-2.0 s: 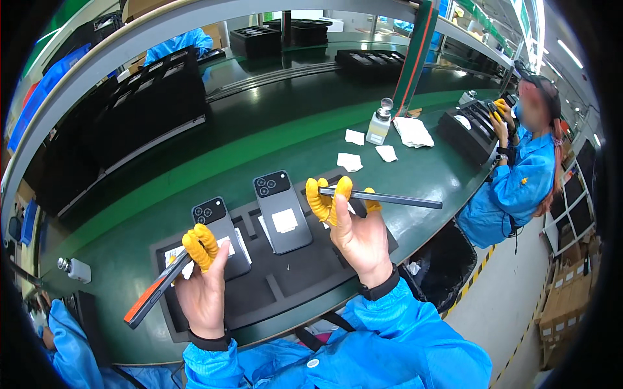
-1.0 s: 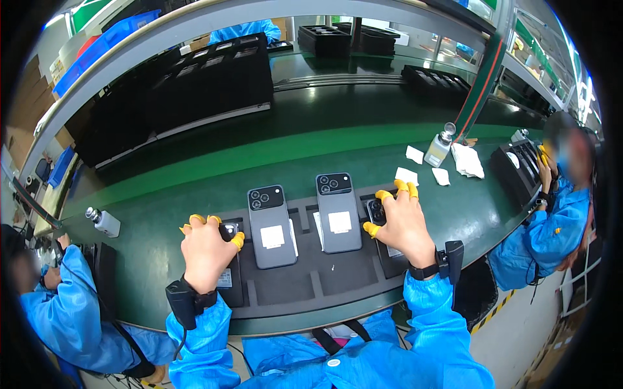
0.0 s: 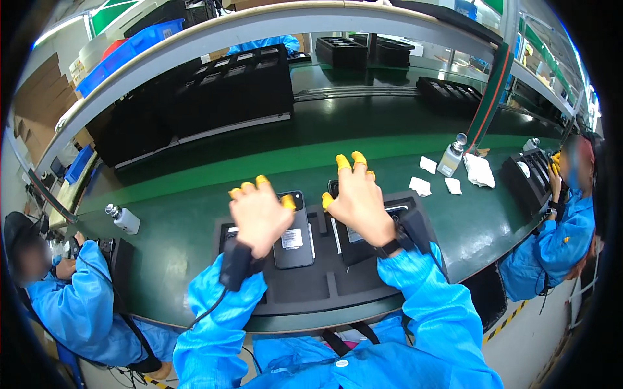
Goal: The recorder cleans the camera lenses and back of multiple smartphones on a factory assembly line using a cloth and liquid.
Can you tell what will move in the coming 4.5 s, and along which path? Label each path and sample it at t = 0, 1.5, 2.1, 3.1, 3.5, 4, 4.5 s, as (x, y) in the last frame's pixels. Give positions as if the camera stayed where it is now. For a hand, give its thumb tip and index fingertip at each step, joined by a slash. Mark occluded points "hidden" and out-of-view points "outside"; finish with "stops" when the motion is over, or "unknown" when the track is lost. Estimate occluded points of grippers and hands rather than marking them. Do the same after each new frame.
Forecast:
dark gray smartphone: (292, 230) (300, 239) (287, 228) (301, 209) (244, 230) (239, 237) (251, 223)
dark gray smartphone: (350, 226) (343, 236) (350, 222) (383, 194) (423, 194) (447, 200) (437, 208)
left hand: (284, 200)/(258, 187) (294, 204)/(288, 186) (269, 190)/(271, 185) (259, 201)/(292, 203) (259, 212)/(288, 203) (262, 218)/(289, 203) (202, 185)/(233, 168)
right hand: (331, 197)/(346, 160) (333, 232)/(344, 175) (345, 209)/(358, 164) (409, 168)/(382, 176) (424, 181)/(381, 186) (437, 187)/(393, 177) (439, 167)/(401, 157)

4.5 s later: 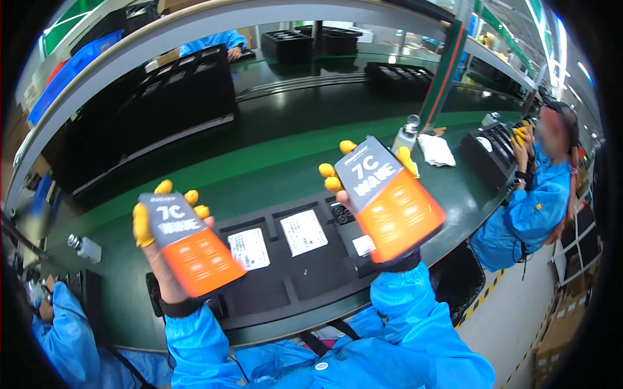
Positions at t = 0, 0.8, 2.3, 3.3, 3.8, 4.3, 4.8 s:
dark gray smartphone: (191, 281) (191, 281) (166, 236) (303, 115) (333, 106) stops
dark gray smartphone: (358, 236) (358, 236) (297, 188) (386, 109) (406, 104) stops
dark gray smartphone: (190, 243) (247, 270) (202, 217) (332, 109) (366, 105) stops
dark gray smartphone: (387, 199) (316, 254) (259, 207) (366, 111) (388, 105) stops
black foam tray: (282, 258) (282, 258) (234, 221) (344, 116) (380, 111) stops
black foam tray: hidden hidden hidden hidden hidden (187, 66) (181, 126)
left hand: (143, 208)/(171, 185) (264, 242)/(235, 235) (147, 255)/(140, 260) (291, 124)/(281, 132) (236, 107)/(229, 89) (194, 96)/(190, 74) (174, 156)/(174, 147)
right hand: (387, 155)/(344, 149) (290, 233)/(302, 212) (329, 184)/(338, 179) (328, 212)/(329, 180) (337, 228)/(334, 203) (342, 226)/(337, 206) (282, 146)/(274, 154)

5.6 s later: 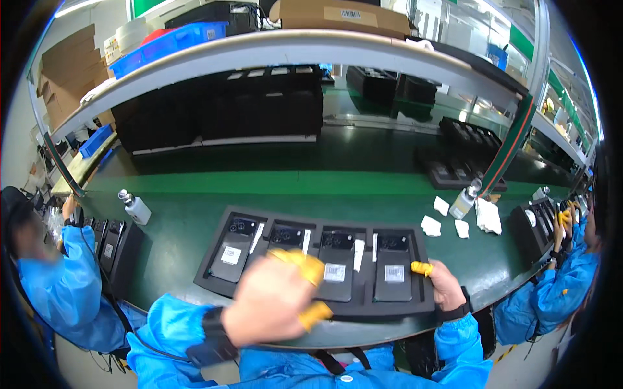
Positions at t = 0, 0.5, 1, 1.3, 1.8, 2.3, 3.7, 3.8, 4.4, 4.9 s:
black foam tray: (316, 265) (318, 263) (312, 281) (319, 282) (322, 277) stops
dark gray smartphone: (234, 249) (240, 252) (221, 284) (229, 282) (242, 273) (232, 268) (242, 268) (241, 266) (244, 234) (253, 245)
dark gray smartphone: (284, 245) (288, 260) (278, 287) (289, 286) (297, 278) (294, 274) stops
dark gray smartphone: (335, 265) (341, 262) (341, 286) (350, 283) (352, 277) (348, 274) stops
dark gray smartphone: (393, 267) (395, 262) (403, 275) (408, 274) (403, 270) (400, 268) (404, 249) (402, 246) (401, 233) (401, 233)
left hand: (320, 310)/(314, 271) (221, 242)/(211, 238) (196, 273)/(188, 267) (205, 272)/(196, 265) (235, 263)/(230, 244) (393, 387)/(435, 365) (251, 244)/(247, 230) (250, 242)/(248, 228) (258, 211)/(246, 208) (266, 212)/(253, 208)
right hand: (414, 265)/(408, 261) (418, 265)/(424, 258) (433, 275)/(438, 255) (436, 274)/(440, 256) (427, 261)/(433, 249) (422, 249)/(423, 227) (386, 222)/(397, 209) (386, 217)/(397, 204) (329, 302)/(286, 265) (281, 332)/(279, 300)

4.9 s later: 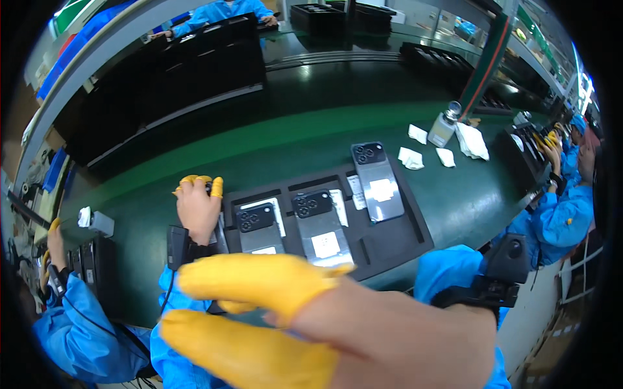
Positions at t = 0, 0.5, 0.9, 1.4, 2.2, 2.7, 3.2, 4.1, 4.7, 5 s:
dark gray smartphone: (211, 224) (212, 228) (194, 225) (194, 225) (194, 225) (207, 230) (206, 220) stops
dark gray smartphone: (262, 241) (262, 241) (260, 250) (257, 245) (251, 214) stops
dark gray smartphone: (323, 231) (323, 231) (317, 234) (311, 200) (306, 192) stops
dark gray smartphone: (378, 182) (378, 182) (378, 182) (378, 182) (378, 182) (369, 183) (368, 176) (363, 173) stops
left hand: (216, 183)/(203, 182) (212, 181)/(199, 179) (266, 213)/(253, 200) (268, 206)/(253, 202) (264, 177)/(242, 169) (213, 187)/(193, 179) (212, 176)/(199, 177) (205, 176)/(196, 179) stops
right hand: (216, 362)/(206, 317) (310, 184)/(292, 178) (293, 211)/(295, 199) (284, 176)/(287, 150) (288, 159)/(296, 137) (335, 150)/(354, 131) (342, 138)/(355, 127) outside/(454, 386) (383, 200)/(382, 194) (294, 322)/(266, 267)

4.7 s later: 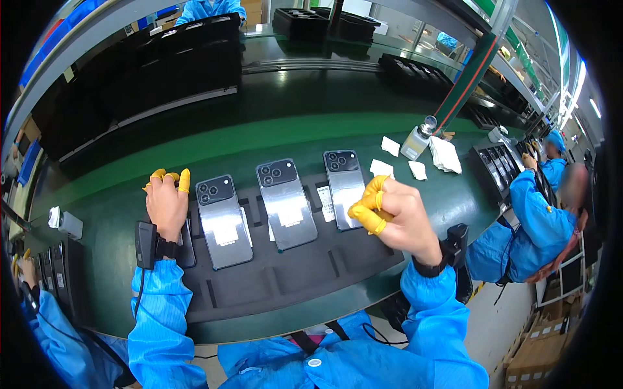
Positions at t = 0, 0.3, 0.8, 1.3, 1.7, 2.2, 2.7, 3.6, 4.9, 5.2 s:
clear plastic film: hidden hidden hidden (342, 190) (355, 179) (280, 187) (288, 187) (215, 215) (429, 136) (541, 271)
left hand: (180, 181)/(171, 179) (176, 183)/(168, 181) (173, 184)/(163, 183) (248, 194)/(245, 175) (349, 265)/(349, 230) (325, 332)/(341, 309) (300, 281)/(300, 242) (256, 310)/(246, 269) (212, 302)/(181, 259) (203, 302)/(172, 260)
right hand: (358, 216)/(357, 210) (274, 344)/(245, 293) (326, 215)/(307, 192) (348, 222)/(344, 217) (370, 179)/(367, 180) (290, 251)/(292, 233) (324, 171)/(314, 173) (232, 233)/(233, 239) (493, 138)/(474, 113) (535, 261)/(537, 244)

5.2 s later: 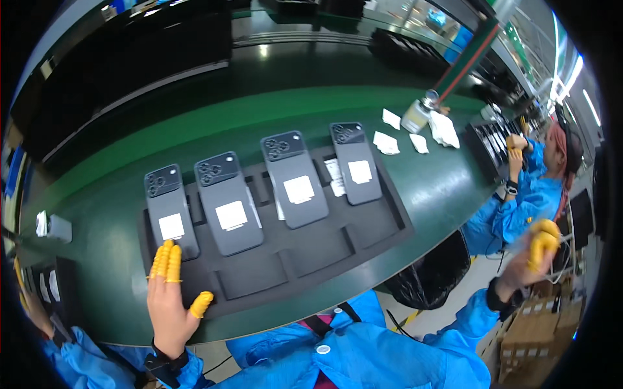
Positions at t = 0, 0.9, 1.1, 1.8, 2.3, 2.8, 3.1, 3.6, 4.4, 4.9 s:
white cleaning cloth: (386, 143) (386, 143) (386, 143) (380, 143) (399, 149) (357, 176) (333, 194) (298, 216) (304, 206) (318, 200)
left hand: (211, 295)/(173, 252) (199, 289)/(179, 262) (231, 302)/(213, 275) (267, 306)/(257, 285) (278, 343)/(272, 324) (318, 232)/(335, 201) (322, 232)/(339, 217) (253, 188)/(264, 176) (282, 198)/(277, 175) (303, 221)/(293, 183)
right hand: (534, 238)/(536, 223) (454, 234)/(447, 234) (476, 208)/(468, 204) (386, 152)/(384, 144) (418, 150)/(398, 141) (383, 185)/(351, 165) (360, 222)/(325, 184) (342, 250)/(312, 218) (318, 205)/(306, 193) (327, 214)/(328, 155)

